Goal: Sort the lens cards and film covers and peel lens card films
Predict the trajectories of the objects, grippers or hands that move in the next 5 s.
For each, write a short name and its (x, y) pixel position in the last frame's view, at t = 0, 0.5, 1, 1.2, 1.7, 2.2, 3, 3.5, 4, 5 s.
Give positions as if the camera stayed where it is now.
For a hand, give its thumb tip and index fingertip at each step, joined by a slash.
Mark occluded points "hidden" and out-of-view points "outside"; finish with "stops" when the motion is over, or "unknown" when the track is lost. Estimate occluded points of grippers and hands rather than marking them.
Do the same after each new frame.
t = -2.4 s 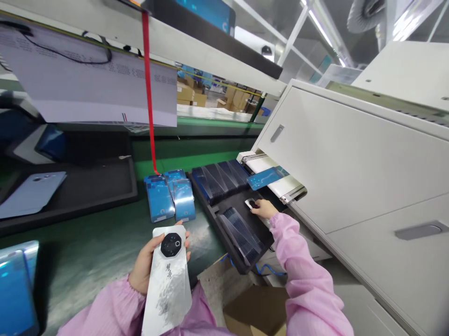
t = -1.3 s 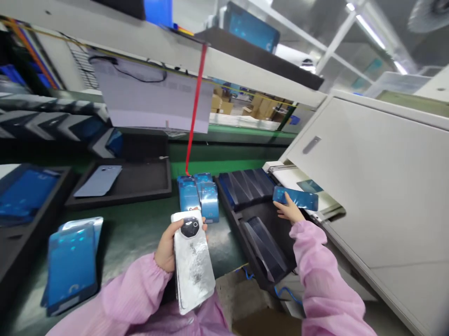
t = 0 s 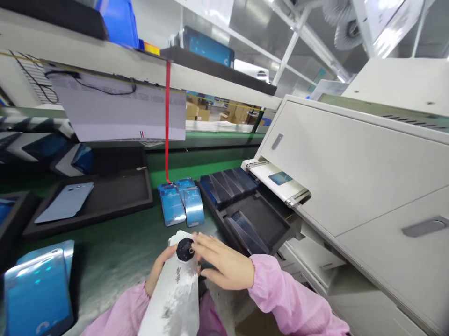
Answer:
stack of marbled white phone covers: (174, 291) (183, 268) (193, 269) (202, 265) (232, 241) (263, 215) (259, 213) (266, 216) (261, 228) (254, 229)
left hand: (181, 245)/(195, 241) (205, 256)/(179, 215) (220, 271)/(205, 232) (232, 270)/(212, 228) (251, 255)/(255, 230) (276, 227)/(279, 227) (275, 220)/(275, 224) (275, 219)/(289, 220) (261, 217)/(269, 223) (262, 209)/(253, 219)
right hand: (205, 275)/(193, 242) (180, 333)/(196, 238) (190, 317)/(212, 239) (205, 318)/(232, 241) (257, 300)/(268, 232) (282, 226)/(284, 209) (274, 224)/(280, 209) (284, 227)/(280, 217) (279, 228)/(272, 228) (268, 238)/(267, 225)

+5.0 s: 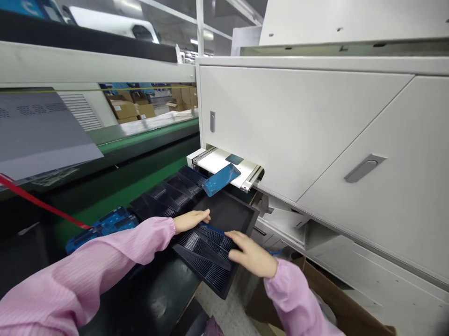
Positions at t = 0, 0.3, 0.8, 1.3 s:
white phone cover with blue film: (221, 179) (217, 179) (164, 233) (203, 227)
left hand: (211, 211)/(211, 223) (206, 213)/(208, 214) (168, 245)/(175, 219) (162, 234)/(177, 217)
right hand: (224, 247)/(224, 226) (223, 186)/(215, 180) (188, 216)/(189, 198) (223, 230)/(216, 223)

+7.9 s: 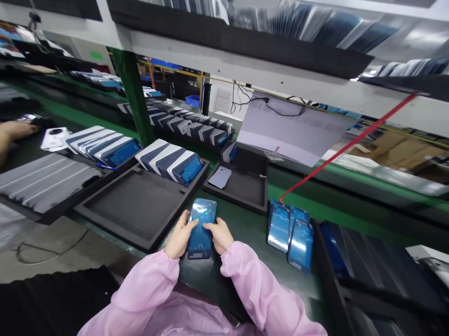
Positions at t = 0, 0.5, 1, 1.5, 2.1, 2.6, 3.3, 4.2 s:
stack of white lens cards with blue film: (201, 229) (222, 217) (246, 234) (248, 246) (240, 238) (240, 240) (241, 247) (237, 251)
left hand: (194, 215)/(190, 209) (217, 225)/(214, 210) (239, 235)/(241, 219) (239, 227)/(250, 215) (242, 221)/(232, 206) (243, 224)/(231, 202) (247, 234)/(239, 212) (240, 228)/(232, 213)
right hand: (202, 225)/(205, 218) (219, 233)/(225, 218) (243, 246)/(238, 235) (249, 263)/(238, 253) (242, 259)/(232, 243) (245, 264)/(234, 246) (256, 227)/(259, 235) (286, 222)/(284, 220)

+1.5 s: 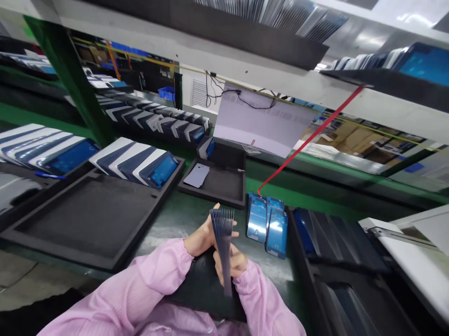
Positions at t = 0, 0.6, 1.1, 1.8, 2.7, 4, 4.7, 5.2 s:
stack of white lens cards with blue film: (224, 245) (216, 237) (215, 240) (217, 248) (212, 252) (220, 251) (217, 253) (219, 260)
white lens card: hidden hidden hidden hidden (263, 223) (228, 191) stops
left hand: (212, 228)/(226, 212) (218, 220)/(209, 204) (217, 223)/(207, 200) (222, 233)/(215, 210) (215, 228)/(208, 212) (217, 240)/(218, 218) (219, 238)/(222, 229) (220, 251)/(223, 235)
right hand: (225, 262)/(216, 252) (218, 260)/(208, 244) (221, 264)/(211, 247) (232, 224)/(235, 232) (261, 215)/(259, 213) (226, 270)/(214, 252) (236, 253)/(224, 245) (235, 250)/(238, 235)

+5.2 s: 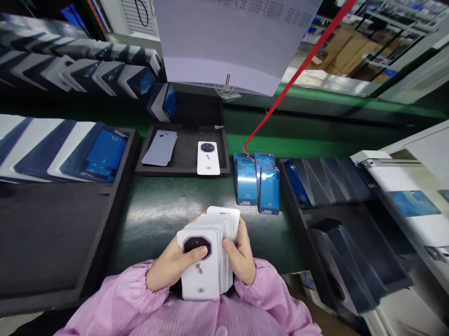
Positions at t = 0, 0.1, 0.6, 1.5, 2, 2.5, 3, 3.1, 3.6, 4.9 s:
stack of white lens cards with blue film: (207, 256) (208, 259) (215, 261) (216, 276) (211, 270) (210, 267) (210, 272) (210, 271) (210, 268) (198, 245)
left hand: (206, 247)/(209, 220) (207, 252)/(208, 226) (218, 276)/(222, 264) (222, 294)/(229, 277) (218, 290)/(226, 262) (217, 284)/(222, 268) (214, 293)/(221, 293) (214, 292)/(221, 290) (216, 287)/(221, 267) (178, 315)/(208, 256)
right hand: (224, 238)/(227, 214) (225, 243)/(226, 222) (236, 247)/(237, 229) (251, 247)/(245, 224) (243, 246)/(250, 250) (243, 245)/(243, 251) (248, 258)/(248, 260) (248, 257)/(248, 262) (247, 245)/(247, 255) (231, 220)/(218, 207)

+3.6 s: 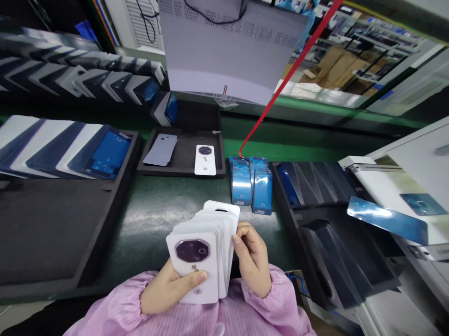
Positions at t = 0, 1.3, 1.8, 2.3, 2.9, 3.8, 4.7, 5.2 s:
stack of white lens cards with blue film: (202, 255) (192, 232) (198, 245) (205, 259) (206, 265) (208, 265) (208, 264) (224, 203)
left hand: (207, 270)/(213, 256) (172, 285)/(200, 242) unknown
right hand: (237, 234)/(237, 244) (222, 211)/(211, 200) unknown

